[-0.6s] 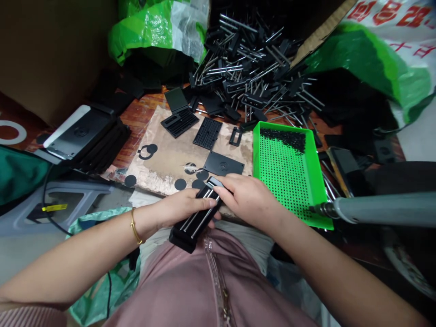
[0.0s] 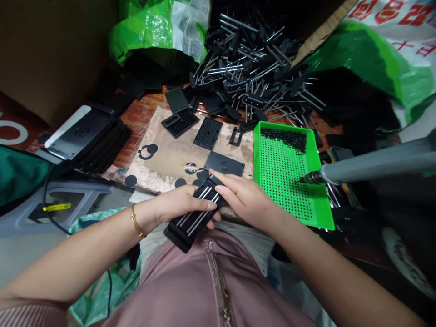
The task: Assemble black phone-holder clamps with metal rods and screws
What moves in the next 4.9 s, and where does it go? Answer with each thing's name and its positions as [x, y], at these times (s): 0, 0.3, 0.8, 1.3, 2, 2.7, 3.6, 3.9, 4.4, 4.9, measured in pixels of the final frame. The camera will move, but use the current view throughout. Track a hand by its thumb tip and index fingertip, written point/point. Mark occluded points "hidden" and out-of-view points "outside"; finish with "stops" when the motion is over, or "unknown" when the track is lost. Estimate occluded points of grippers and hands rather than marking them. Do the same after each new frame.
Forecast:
black phone-holder clamp with metal rods: [195, 214] [195, 213] [194, 213] [196, 212] [194, 214] [192, 183] [189, 193] [191, 193] [196, 190] [194, 203]
left hand: [221, 206]/[218, 210] [220, 201]/[218, 210] [217, 196]/[217, 209] [221, 198]/[216, 209] [218, 194]/[219, 208] [187, 175]/[200, 167] [198, 181]/[205, 169] [204, 185]/[197, 176] [209, 199]/[193, 158] [185, 217]/[207, 180]
right hand: [218, 186]/[207, 172] [219, 188]/[207, 175] [218, 187]/[204, 178] [219, 184]/[205, 176] [217, 186]/[206, 178] [204, 208]/[210, 187] [194, 233]/[197, 201] [192, 232]/[198, 203] [186, 236]/[193, 208] [237, 202]/[224, 196]

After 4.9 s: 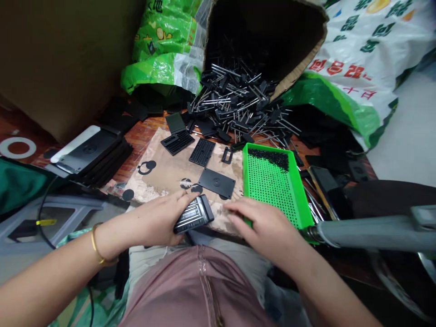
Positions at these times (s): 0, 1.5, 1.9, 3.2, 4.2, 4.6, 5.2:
black phone-holder clamp with metal rods: [189, 217] [194, 205] [194, 205] [200, 214] [201, 211] stops
black plastic cover plate: [217, 183] [240, 176] [239, 185] [199, 220] [198, 207] stops
right hand: [228, 216]/[217, 211] [257, 179]/[234, 185] [247, 205]/[238, 186] [215, 232]/[211, 205] [209, 220]/[209, 199] stops

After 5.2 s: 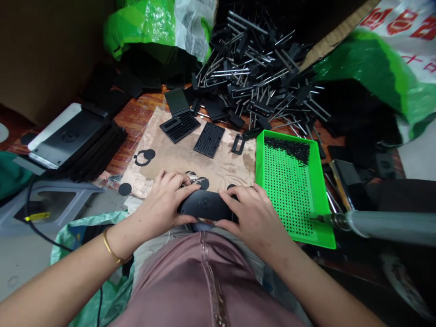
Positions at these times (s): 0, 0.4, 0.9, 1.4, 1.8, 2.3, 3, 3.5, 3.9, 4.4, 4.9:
black phone-holder clamp with metal rods: [206, 207] [204, 206] [207, 207] [210, 213] [209, 212] [220, 196] [215, 208] [206, 208] [215, 208] [216, 207] [204, 207]
black plastic cover plate: [205, 205] [205, 205] [207, 205] [210, 218] [209, 217] [219, 202] [215, 211] [206, 210] [215, 210] [216, 210] [204, 209]
left hand: [197, 218]/[202, 186] [193, 230]/[199, 205] [190, 210]/[198, 194] [197, 219]/[202, 211] [198, 216]/[200, 212] [205, 214]/[207, 213] [204, 212]/[210, 206] [202, 210]/[211, 204] [197, 208]/[203, 202] [209, 222]/[200, 202] [203, 208]/[207, 203]
right hand: [217, 218]/[218, 193] [220, 231]/[216, 212] [218, 217]/[217, 198] [221, 216]/[217, 211] [220, 214]/[217, 211] [244, 204]/[264, 169] [223, 211]/[222, 207] [200, 208]/[210, 208] [229, 207]/[228, 206] [227, 208]/[220, 202] [207, 210]/[210, 208]

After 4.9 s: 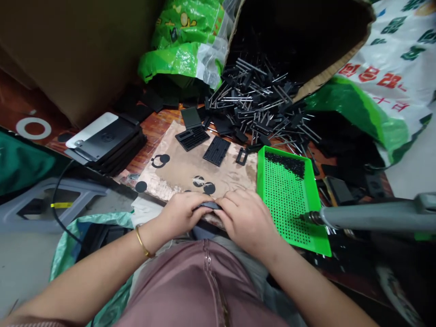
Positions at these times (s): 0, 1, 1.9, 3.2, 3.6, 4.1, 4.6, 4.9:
black phone-holder clamp with metal rods: [211, 206] [228, 190] [215, 207] [218, 207] [221, 206] [230, 195] [240, 208] [237, 211]
black plastic cover plate: [211, 208] [227, 191] [215, 208] [218, 208] [220, 209] [231, 194] [240, 207] [237, 209]
gray electric screwdriver: [385, 217] [385, 217] [385, 217] [385, 217] [385, 217] [385, 217] [423, 202] outside
left hand: [211, 207]/[215, 203] [222, 210]/[223, 194] [214, 207]/[220, 203] [216, 207]/[221, 205] [211, 204]/[211, 195] [235, 179]/[241, 175] [244, 195]/[250, 184] [245, 192]/[251, 188]
right hand: [215, 208]/[217, 208] [235, 203]/[231, 197] [213, 204]/[216, 209] [222, 207]/[224, 209] [235, 212]/[233, 210] [326, 221]/[368, 206] unknown

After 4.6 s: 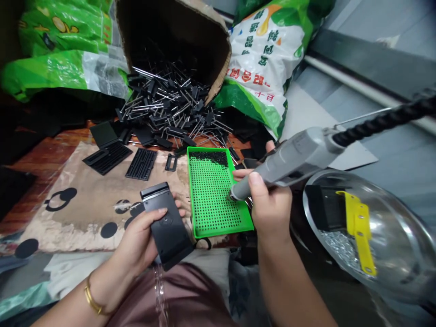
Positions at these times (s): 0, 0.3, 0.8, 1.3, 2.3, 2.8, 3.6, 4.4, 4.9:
black phone-holder clamp with metal rods: [167, 225] [167, 229] [167, 231] [168, 231] [169, 232] [167, 231] [169, 231] [172, 236] [172, 236]
black plastic cover plate: [167, 224] [167, 227] [167, 228] [168, 229] [168, 230] [167, 229] [169, 229] [172, 234] [172, 235]
gray electric screwdriver: [272, 177] [276, 164] [256, 159] [265, 169] [242, 162] [279, 161] [272, 164] [205, 161] [210, 171]
left hand: [169, 210]/[175, 195] [171, 206]/[179, 198] [172, 206]/[180, 199] [176, 211]/[185, 206] [177, 213]/[186, 212] [177, 211]/[186, 208] [174, 209]/[185, 205] [178, 215]/[184, 212] [179, 216]/[186, 217]

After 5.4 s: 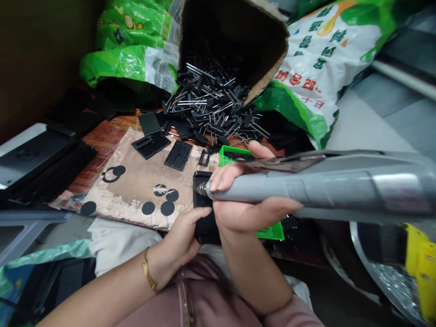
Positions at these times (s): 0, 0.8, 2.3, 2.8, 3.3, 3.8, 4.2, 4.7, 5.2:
black phone-holder clamp with metal rods: [205, 207] [200, 194] stops
black plastic cover plate: [205, 207] [200, 194] stops
gray electric screwdriver: [320, 186] [328, 176] [314, 204] [338, 209] [327, 174] [321, 169] [309, 214] [289, 209] [288, 210]
left hand: [211, 206]/[215, 203] [207, 195]/[215, 194] [210, 196]/[214, 191] [210, 197]/[212, 192] [210, 197]/[215, 192] [202, 187]/[215, 193] [187, 182]/[213, 191] [190, 182]/[211, 186] [191, 182]/[212, 183]
right hand: [303, 210]/[250, 147] [317, 177]/[287, 164] [318, 222]/[255, 189] [353, 226]/[275, 181] [320, 178]/[284, 162] [321, 173]/[283, 160] [360, 240]/[259, 188] [317, 226]/[232, 185] [307, 232]/[235, 188]

